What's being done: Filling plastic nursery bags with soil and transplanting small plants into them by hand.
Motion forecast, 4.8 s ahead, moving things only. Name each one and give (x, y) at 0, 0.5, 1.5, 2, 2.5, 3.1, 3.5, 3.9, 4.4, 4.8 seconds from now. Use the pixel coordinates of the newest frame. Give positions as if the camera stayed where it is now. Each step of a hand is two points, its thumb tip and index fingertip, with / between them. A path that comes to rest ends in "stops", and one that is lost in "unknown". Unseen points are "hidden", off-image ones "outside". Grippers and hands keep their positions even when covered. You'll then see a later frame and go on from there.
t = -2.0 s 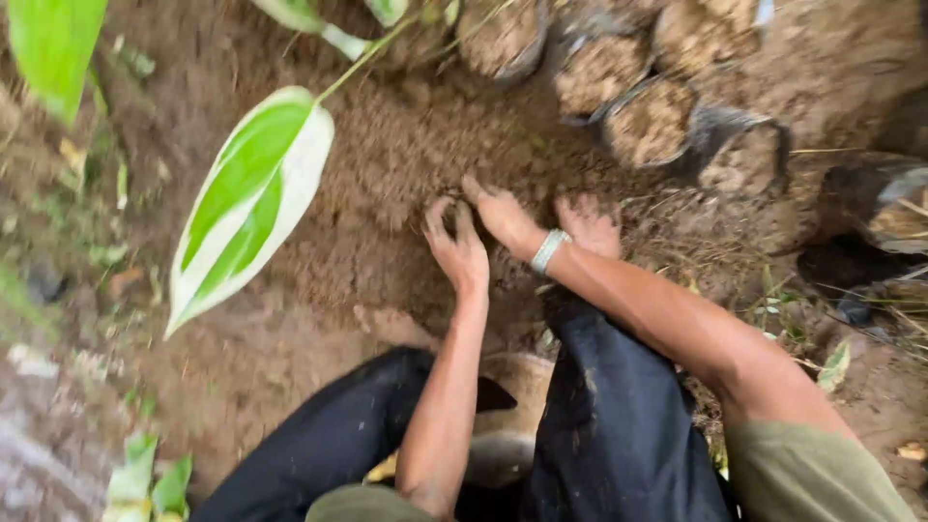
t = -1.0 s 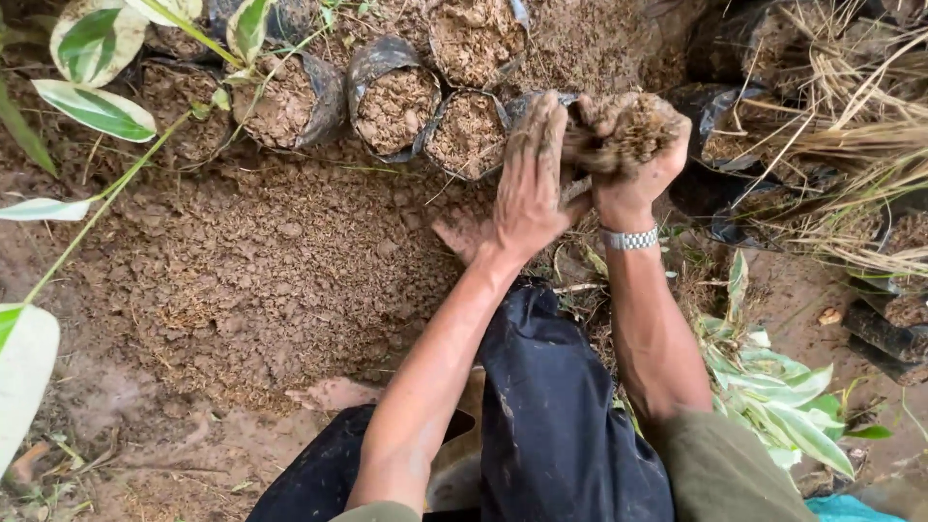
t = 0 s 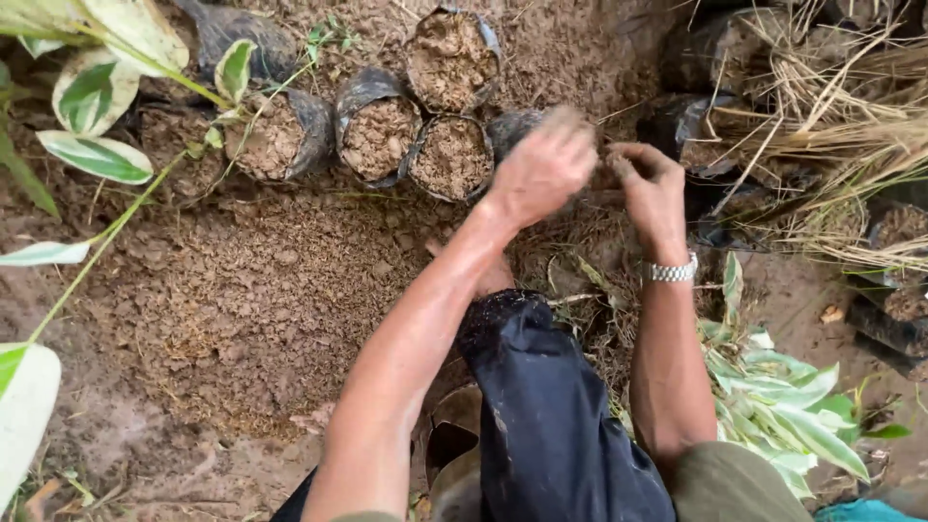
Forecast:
variegated seedling with long stem and large leaves: hidden hidden hidden hidden (518, 57) (695, 106) (700, 133) (665, 130) (525, 126) (490, 161)
small variegated leaf with stalk: hidden hidden hidden hidden (573, 60) outside outside outside (400, 265) (422, 353)
soil-filled black nursery bag: (522, 135) (545, 155) (520, 167) stops
left hand: (586, 173)/(590, 148) (536, 170)/(505, 156) (389, 216)/(338, 120) (401, 190)/(373, 138) (360, 145)/(368, 144) (380, 147)/(388, 164) (374, 165)/(386, 174) (408, 158)/(390, 115) (486, 219)/(487, 195) (431, 222)/(436, 194)
right hand: (605, 161)/(599, 153) (566, 165)/(569, 191) (600, 283)/(599, 270) unknown

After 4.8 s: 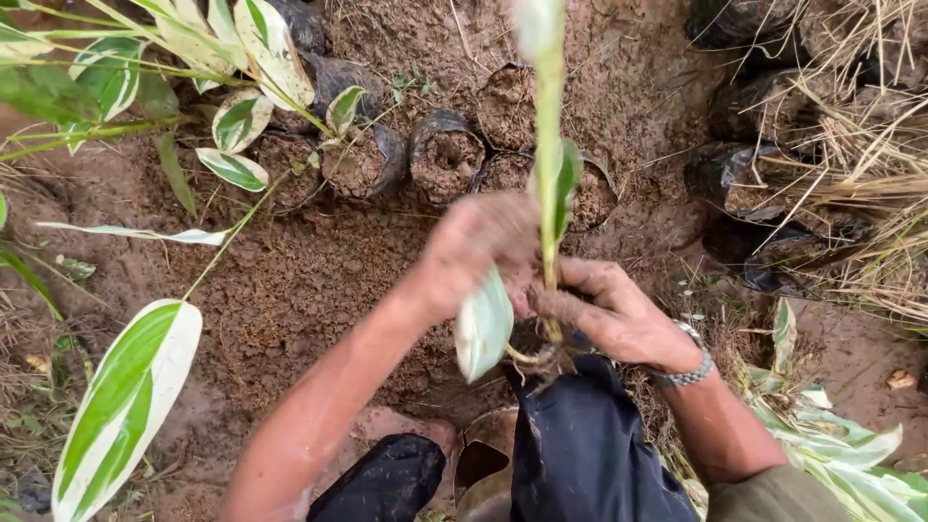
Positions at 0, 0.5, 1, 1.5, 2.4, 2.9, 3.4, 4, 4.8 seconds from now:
variegated seedling with long stem and large leaves: (550, 181) (712, 233) (670, 212) (676, 220) (669, 252) (665, 235) (664, 272) (654, 232) (417, 168)
small variegated leaf with stalk: (483, 326) (402, 324) (348, 322) stops
left hand: (497, 225)/(502, 204) (435, 276)/(430, 260) (498, 268)/(513, 254) (500, 267)/(522, 252) (487, 272)/(493, 267) (480, 263)/(492, 228) (469, 235)/(486, 217) (470, 221)/(465, 191) (456, 195)/(451, 165)
right hand: (547, 301)/(531, 305) (601, 254)/(600, 241) (557, 276)/(549, 215) (565, 260)/(570, 238) (549, 288)/(551, 273) (527, 250)/(537, 232) (519, 263)/(513, 237) (489, 217)/(484, 205) (443, 136)/(454, 139)

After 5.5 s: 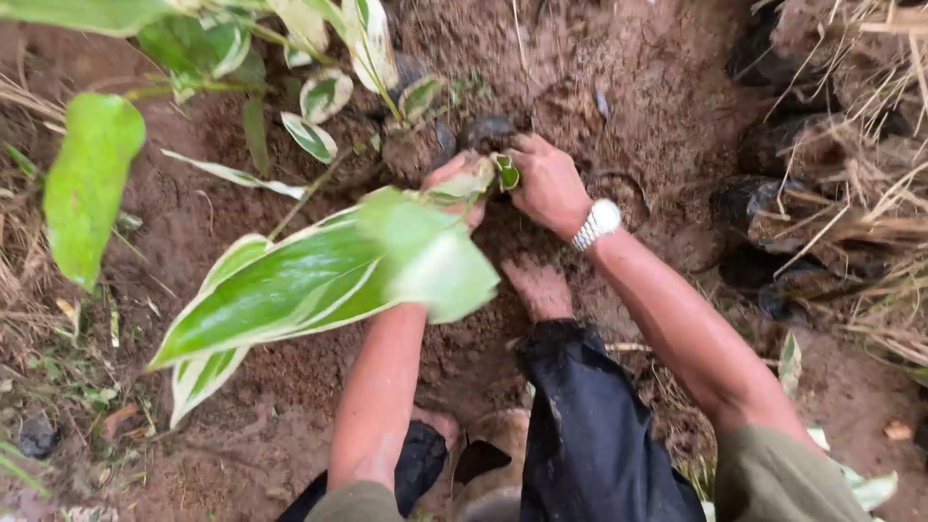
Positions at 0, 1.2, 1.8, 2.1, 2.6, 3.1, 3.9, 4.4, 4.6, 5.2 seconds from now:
variegated seedling with long stem and large leaves: (413, 246) (606, 161) (476, 105) (532, 35) (526, 47) (380, 269) (433, 139) (601, 61) (549, 3) (420, 220)
soil-filled black nursery bag: (489, 145) hidden hidden (499, 169) (502, 149) (491, 140) (496, 147) (499, 151) (502, 145) (473, 164)
left hand: (501, 194)/(502, 160) (485, 168)/(463, 157) (480, 164)/(470, 171) (476, 149)/(463, 156) (488, 151)/(482, 135) (480, 164)/(481, 140) (478, 183)/(482, 200) (494, 163)/(476, 184) (483, 162)/(479, 179) (337, 241)/(299, 238)
right hand: (533, 186)/(533, 177) (536, 180)/(531, 171) (521, 140)/(520, 145) (540, 147)/(537, 147) (514, 154)/(518, 152) (504, 136)/(506, 139) (537, 114)/(536, 116) (533, 141)/(542, 144) (540, 143)/(548, 146) (400, 234)/(407, 229)

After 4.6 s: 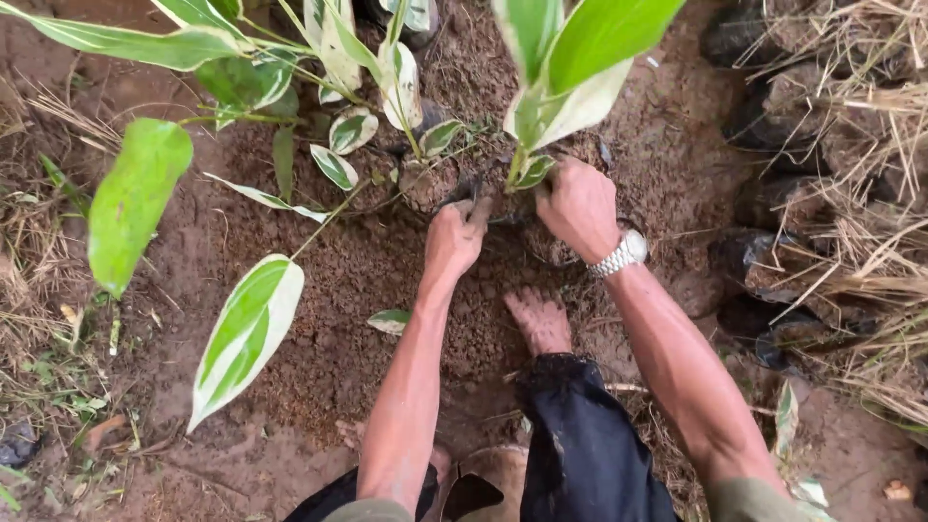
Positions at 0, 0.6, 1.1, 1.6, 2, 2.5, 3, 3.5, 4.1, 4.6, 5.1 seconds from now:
variegated seedling with long stem and large leaves: (558, 80) (435, 255) (435, 255) (435, 255) (422, 241) (468, 211) (524, 188) (535, 182) outside stops
soil-filled black nursery bag: (508, 188) (480, 204) (485, 198) (491, 191) (496, 186) hidden hidden hidden (499, 203) stops
left hand: (489, 204)/(484, 218) (343, 268)/(307, 263) (427, 259)/(417, 232) (444, 195)/(473, 157) (511, 227)/(487, 183) (481, 223)/(483, 201) (474, 231)/(467, 217) (474, 204)/(475, 205) (501, 265)/(488, 246) (425, 344)/(428, 325) (431, 378)/(427, 350)
right hand: (544, 189)/(551, 192) (406, 265)/(412, 261) (464, 274)/(474, 251) (521, 146)/(508, 161) (513, 196)/(509, 190) (526, 189)/(529, 186) (529, 185)/(543, 188) (522, 191)/(531, 199) (605, 197)/(609, 198) (643, 344)/(652, 333) (729, 450)/(734, 445)

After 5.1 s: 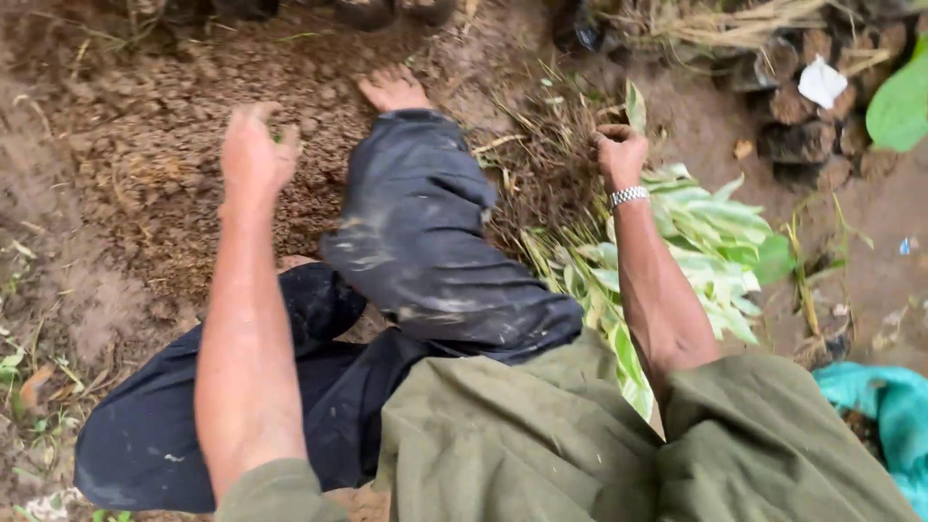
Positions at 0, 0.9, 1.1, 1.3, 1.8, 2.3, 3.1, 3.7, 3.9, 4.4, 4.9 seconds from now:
variegated seedling with several pale leaves: hidden (634, 165) (545, 137) (349, 120) outside outside outside outside outside outside outside
left hand: (287, 128)/(274, 105) (247, 140)/(227, 63) (209, 131)/outside (49, 122)/outside outside (60, 144)/(50, 86) (43, 239)/(18, 198) outside (10, 156)/(44, 110) (85, 179)/(91, 147) (85, 251)/(90, 230)
right hand: (591, 131)/(594, 126) (590, 74)/(589, 94) outside (106, 41)/(91, 34) outside (12, 13)/outside (99, 178)/(96, 157) outside outside (10, 99)/(43, 38) (112, 194)/(100, 169)

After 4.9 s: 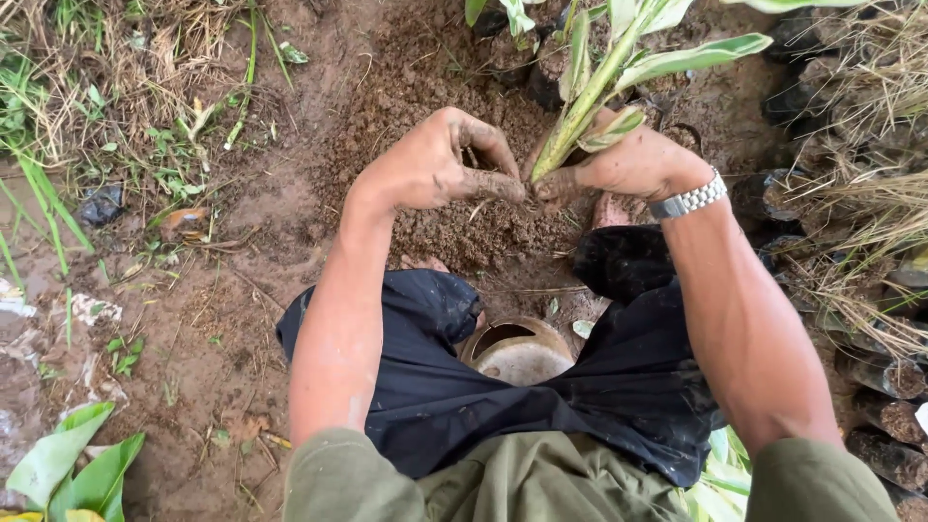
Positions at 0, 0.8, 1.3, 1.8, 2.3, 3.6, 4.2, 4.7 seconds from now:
variegated seedling with several pale leaves: (616, 65) (739, 75) (735, 65) (736, 64) (780, 17) (783, 171) (772, 160) (712, 169)
left hand: (500, 187)/(519, 179) (515, 102)/(531, 91) (504, 134)/(499, 96) (530, 143)/(533, 107) (586, 84)/(585, 68) (621, 135)/(623, 132) (619, 135)/(623, 136) (611, 127)/(621, 130)
right hand: (540, 170)/(530, 151) (546, 97)/(565, 69) (547, 118)/(555, 96) (551, 131)/(549, 62) (619, 93)/(651, 58) (683, 143)/(697, 146) (678, 128)/(686, 127) (678, 129)/(667, 123)

